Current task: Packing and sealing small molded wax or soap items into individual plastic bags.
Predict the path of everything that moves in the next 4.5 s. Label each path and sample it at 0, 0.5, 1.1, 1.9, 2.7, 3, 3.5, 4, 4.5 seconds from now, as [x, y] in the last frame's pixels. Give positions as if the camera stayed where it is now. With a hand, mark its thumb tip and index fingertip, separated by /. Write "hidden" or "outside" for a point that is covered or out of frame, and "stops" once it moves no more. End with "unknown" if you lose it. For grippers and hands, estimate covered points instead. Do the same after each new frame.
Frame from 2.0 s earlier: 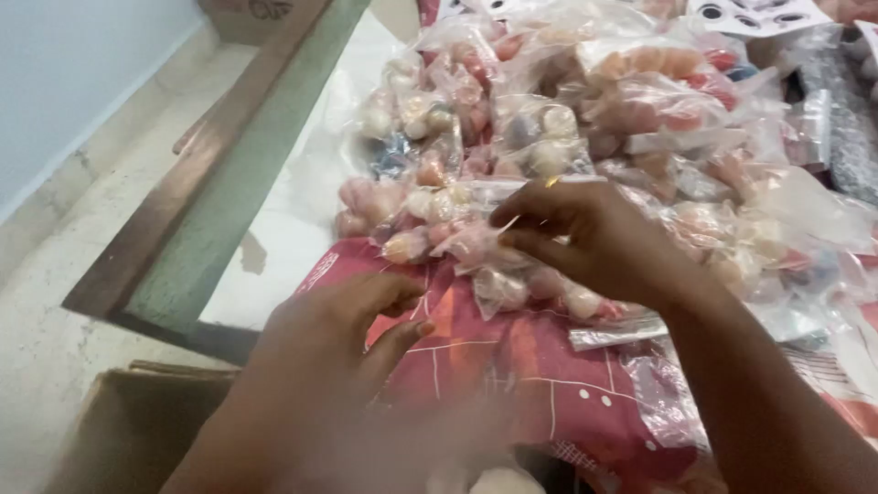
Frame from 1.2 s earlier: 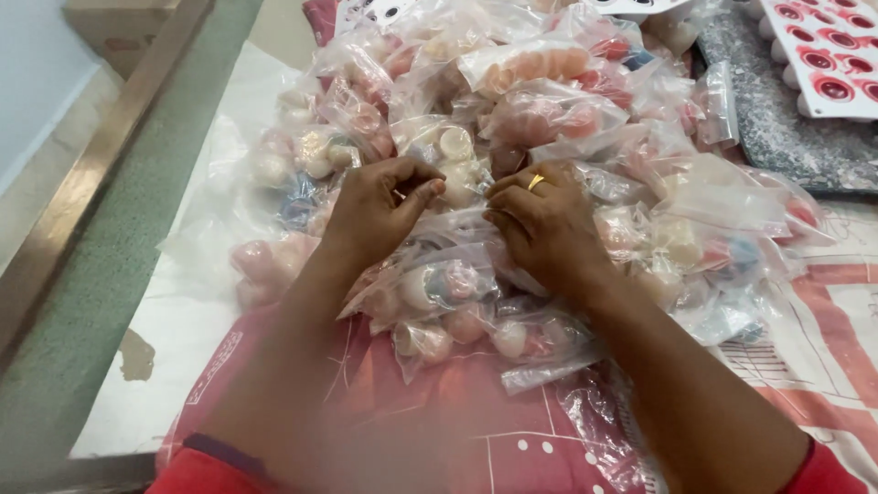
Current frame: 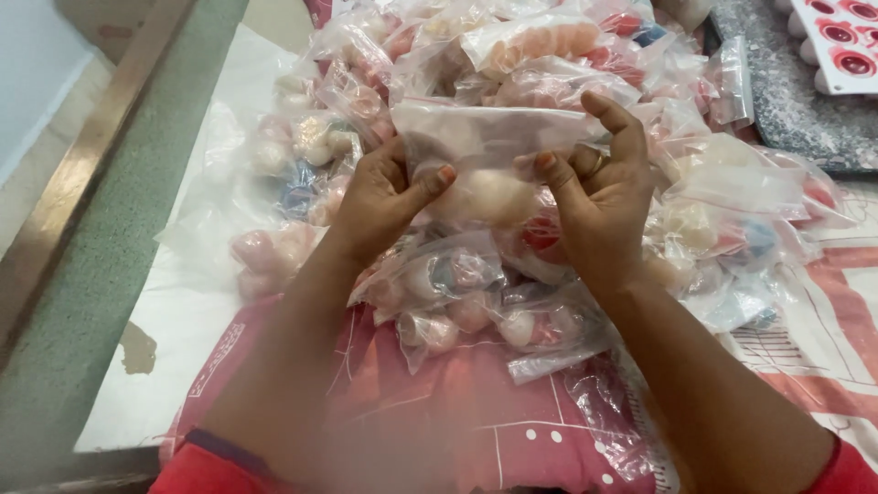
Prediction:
clear zip bag of cream and peach molded pieces: [491, 167] [485, 169] [477, 170] [472, 172] [469, 171] [463, 180] [465, 183] stops
left hand: [449, 177]/[449, 161] [445, 172]/[447, 161] [438, 160]/[444, 156] [410, 138]/[414, 133] [400, 130]/[398, 121] [398, 134]/[396, 140] [387, 130]/[411, 147] [400, 133]/[386, 106] [439, 157]/[422, 131]
right hand: [546, 155]/[585, 102] [523, 170]/[577, 103] [529, 168]/[544, 158] [527, 168]/[532, 146] [526, 176]/[551, 126] [540, 163]/[541, 139] [539, 167]/[552, 128] [521, 176]/[531, 157] [526, 171]/[535, 140]

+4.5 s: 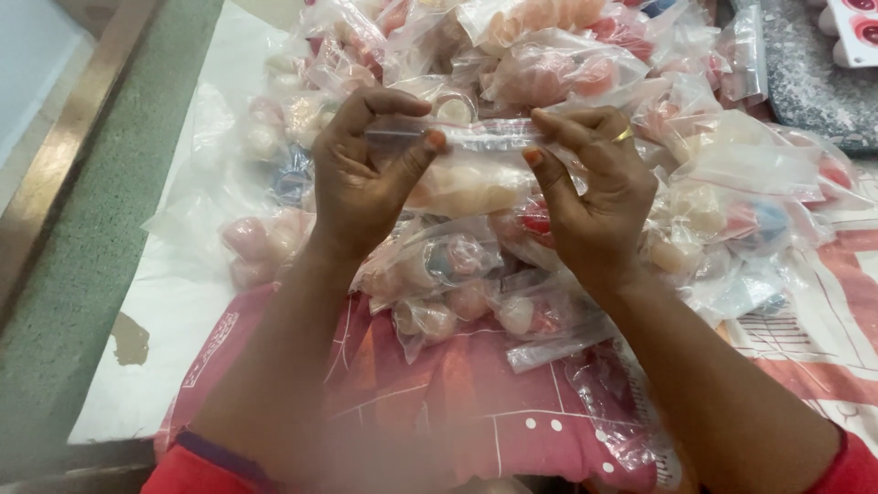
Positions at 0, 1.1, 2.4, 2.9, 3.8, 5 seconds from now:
left hand: [435, 137]/[416, 108] [460, 157]/[444, 156] [418, 117]/[405, 87] [403, 116]/[409, 94] [389, 114]/[389, 87] [444, 162]/[438, 151]
right hand: [529, 151]/[538, 116] [486, 175]/[485, 127] [505, 167]/[518, 118] [495, 169]/[498, 128] [502, 159]/[507, 139] [531, 142]/[535, 147]

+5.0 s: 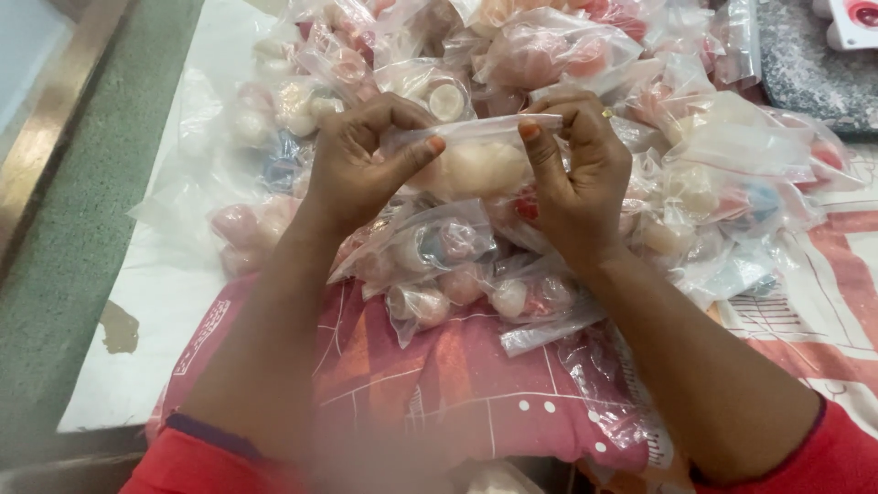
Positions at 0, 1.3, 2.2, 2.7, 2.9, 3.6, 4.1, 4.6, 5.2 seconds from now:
clear zip bag of cream and peach molded pieces: [469, 159] [450, 174] [477, 174] [470, 125] [446, 102] outside outside [310, 441] hidden
left hand: [438, 148]/[432, 136] [417, 146]/[423, 125] [490, 216]/[479, 132] [483, 178]/[443, 104] [459, 160]/[420, 108] outside outside [304, 439]/[312, 442] [200, 487]/[213, 465]
right hand: [526, 125]/[530, 131] [474, 188]/[473, 131] [520, 149]/[513, 145] [515, 156]/[534, 72] [489, 186]/[510, 93] outside/[61, 392] outside/[178, 480] [285, 488]/[282, 451] outside

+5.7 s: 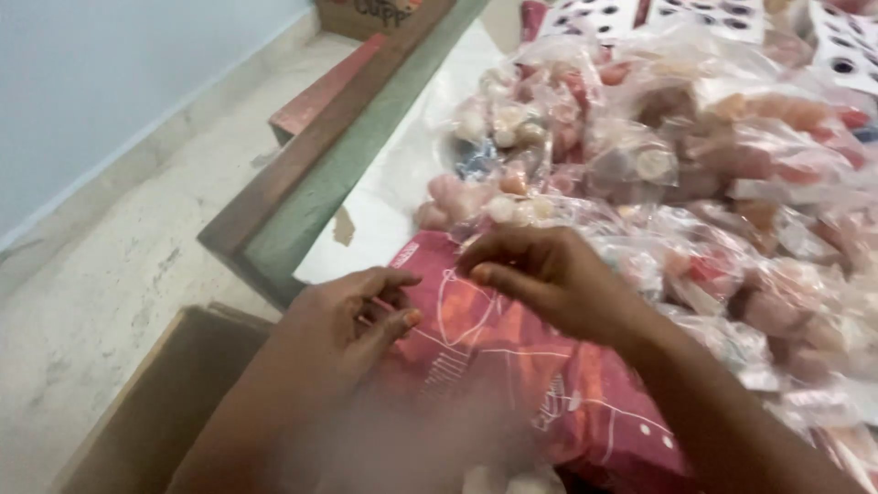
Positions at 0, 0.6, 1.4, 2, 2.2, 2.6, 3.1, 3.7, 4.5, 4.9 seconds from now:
clear zip bag of pink, white and blue molded pieces: [624, 266] [628, 243] [643, 220] [678, 207] [671, 215] [670, 214] [669, 213] [668, 216] [666, 220] [675, 216]
left hand: [413, 316]/[414, 281] [603, 265]/[615, 212] [644, 176]/[634, 189] [642, 193]/[657, 146] [619, 157]/[627, 142] [641, 165]/[642, 159] [623, 143]/[625, 138] [630, 161]/[630, 155] [621, 162]/[637, 149] [641, 158]/[649, 146]
right hand: [479, 277]/[461, 270] [676, 203]/[674, 193] [704, 165]/[692, 163] [753, 150]/[751, 144] [740, 148]/[743, 121] [730, 164]/[718, 161] [741, 158]/[730, 152] [733, 165]/[740, 154] [744, 177]/[735, 169] [733, 187]/[728, 172]

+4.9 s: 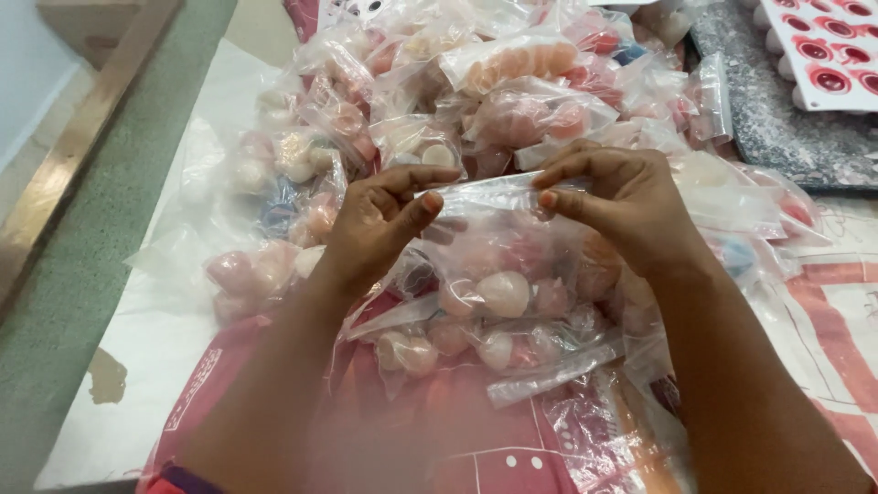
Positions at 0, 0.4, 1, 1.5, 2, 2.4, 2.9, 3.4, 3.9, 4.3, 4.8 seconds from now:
clear zip bag of pink, white and blue molded pieces: [499, 252] [500, 253] [495, 255] [491, 251] [489, 245] [498, 242] [499, 242] [500, 243] [488, 237] stops
left hand: [438, 202]/[454, 175] [453, 211]/[455, 181] [447, 208]/[446, 203] [429, 202]/[436, 187] [412, 195]/[424, 187] [427, 204]/[436, 190] [443, 210]/[446, 177] [450, 208]/[456, 194] [433, 190]/[439, 174] [422, 184]/[435, 167] [416, 200]/[436, 173]
right hand: [547, 200]/[540, 182] [538, 201]/[539, 164] [539, 200]/[540, 185] [556, 190]/[538, 182] [561, 197]/[536, 183] [547, 192]/[539, 178] [543, 191]/[540, 167] [540, 194]/[538, 172] [548, 188]/[535, 171] [552, 187]/[532, 171] [550, 191]/[527, 183]

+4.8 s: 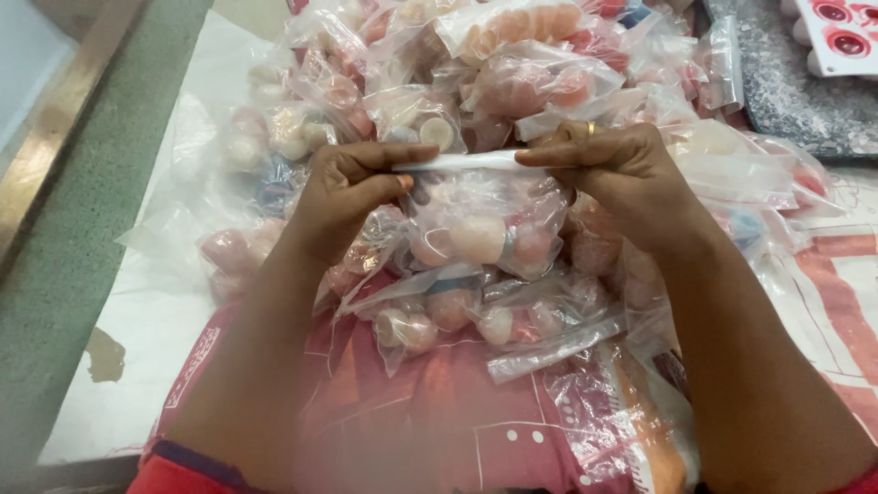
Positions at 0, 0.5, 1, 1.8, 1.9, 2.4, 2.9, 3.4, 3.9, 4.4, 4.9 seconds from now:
clear zip bag of pink, white and blue molded pieces: [483, 220] [475, 221] [468, 231] [471, 235] [472, 233] [472, 215] [466, 211] [476, 208] [475, 159] [439, 189] [434, 182]
left hand: [409, 181]/[430, 153] [421, 171]/[427, 146] [428, 183]/[431, 142] [437, 210]/[438, 200] [439, 207]/[439, 203] [425, 202]/[435, 181] [382, 204]/[424, 189] [423, 197]/[427, 173] [401, 150]/[389, 128] [433, 183]/[431, 200] [412, 179]/[417, 159]
right hand: [550, 169]/[525, 161] [543, 178]/[522, 154] [510, 212]/[508, 193] [505, 201]/[519, 190] [508, 193]/[524, 182] [518, 195]/[508, 193] [547, 184]/[506, 180] [511, 184]/[526, 163] [529, 150]/[535, 148] [440, 232]/[439, 217] [464, 213]/[474, 143]

